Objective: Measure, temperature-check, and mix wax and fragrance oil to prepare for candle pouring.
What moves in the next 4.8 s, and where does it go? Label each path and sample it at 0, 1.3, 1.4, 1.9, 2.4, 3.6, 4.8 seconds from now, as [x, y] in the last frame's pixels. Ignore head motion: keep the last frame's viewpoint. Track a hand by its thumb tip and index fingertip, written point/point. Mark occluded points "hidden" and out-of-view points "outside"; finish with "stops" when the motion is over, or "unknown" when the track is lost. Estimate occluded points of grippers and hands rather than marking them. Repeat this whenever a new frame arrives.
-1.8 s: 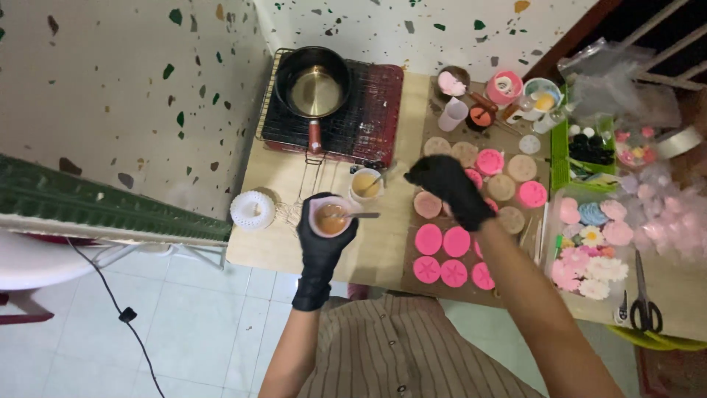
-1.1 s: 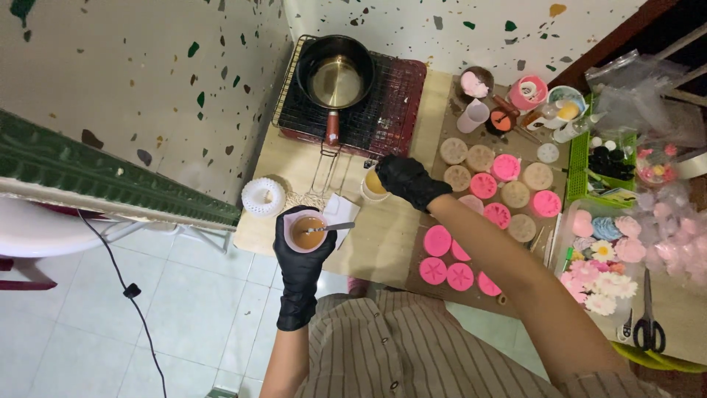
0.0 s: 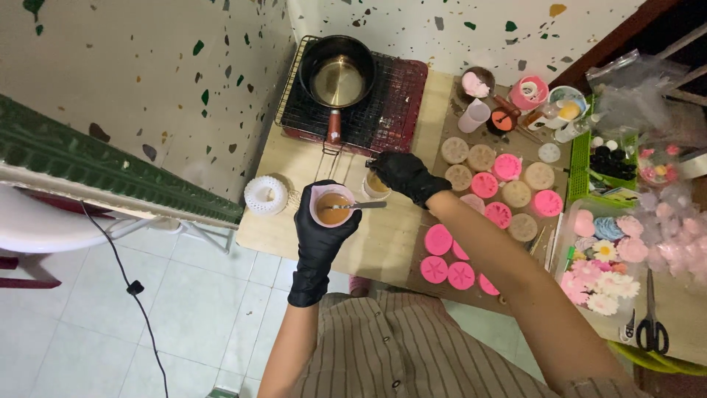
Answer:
right hand: [373, 174]/[379, 174] [377, 178]/[381, 176] [381, 175]/[382, 174] [384, 181]/[385, 177] [385, 184]/[384, 181] [379, 177]/[379, 174] [381, 180]/[381, 178]

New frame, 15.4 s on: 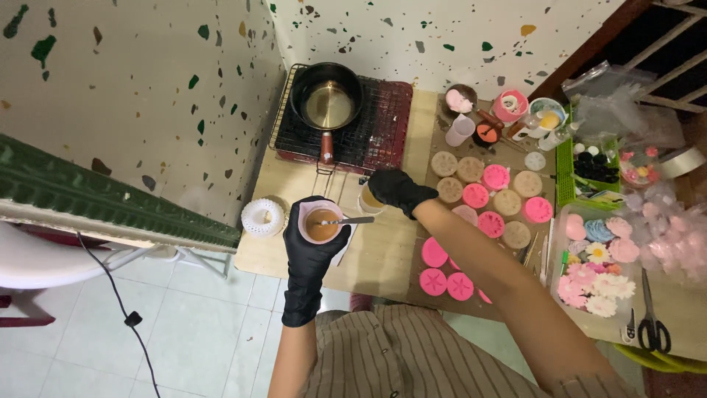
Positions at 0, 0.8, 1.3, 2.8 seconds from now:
pale pink pouring cup of caramel wax with metal spoon: [321, 222] [323, 223] [336, 222] [317, 225]
left hand: [347, 226]/[327, 206] [348, 224]/[331, 203] [363, 227]/[343, 202] [342, 230]/[323, 207]

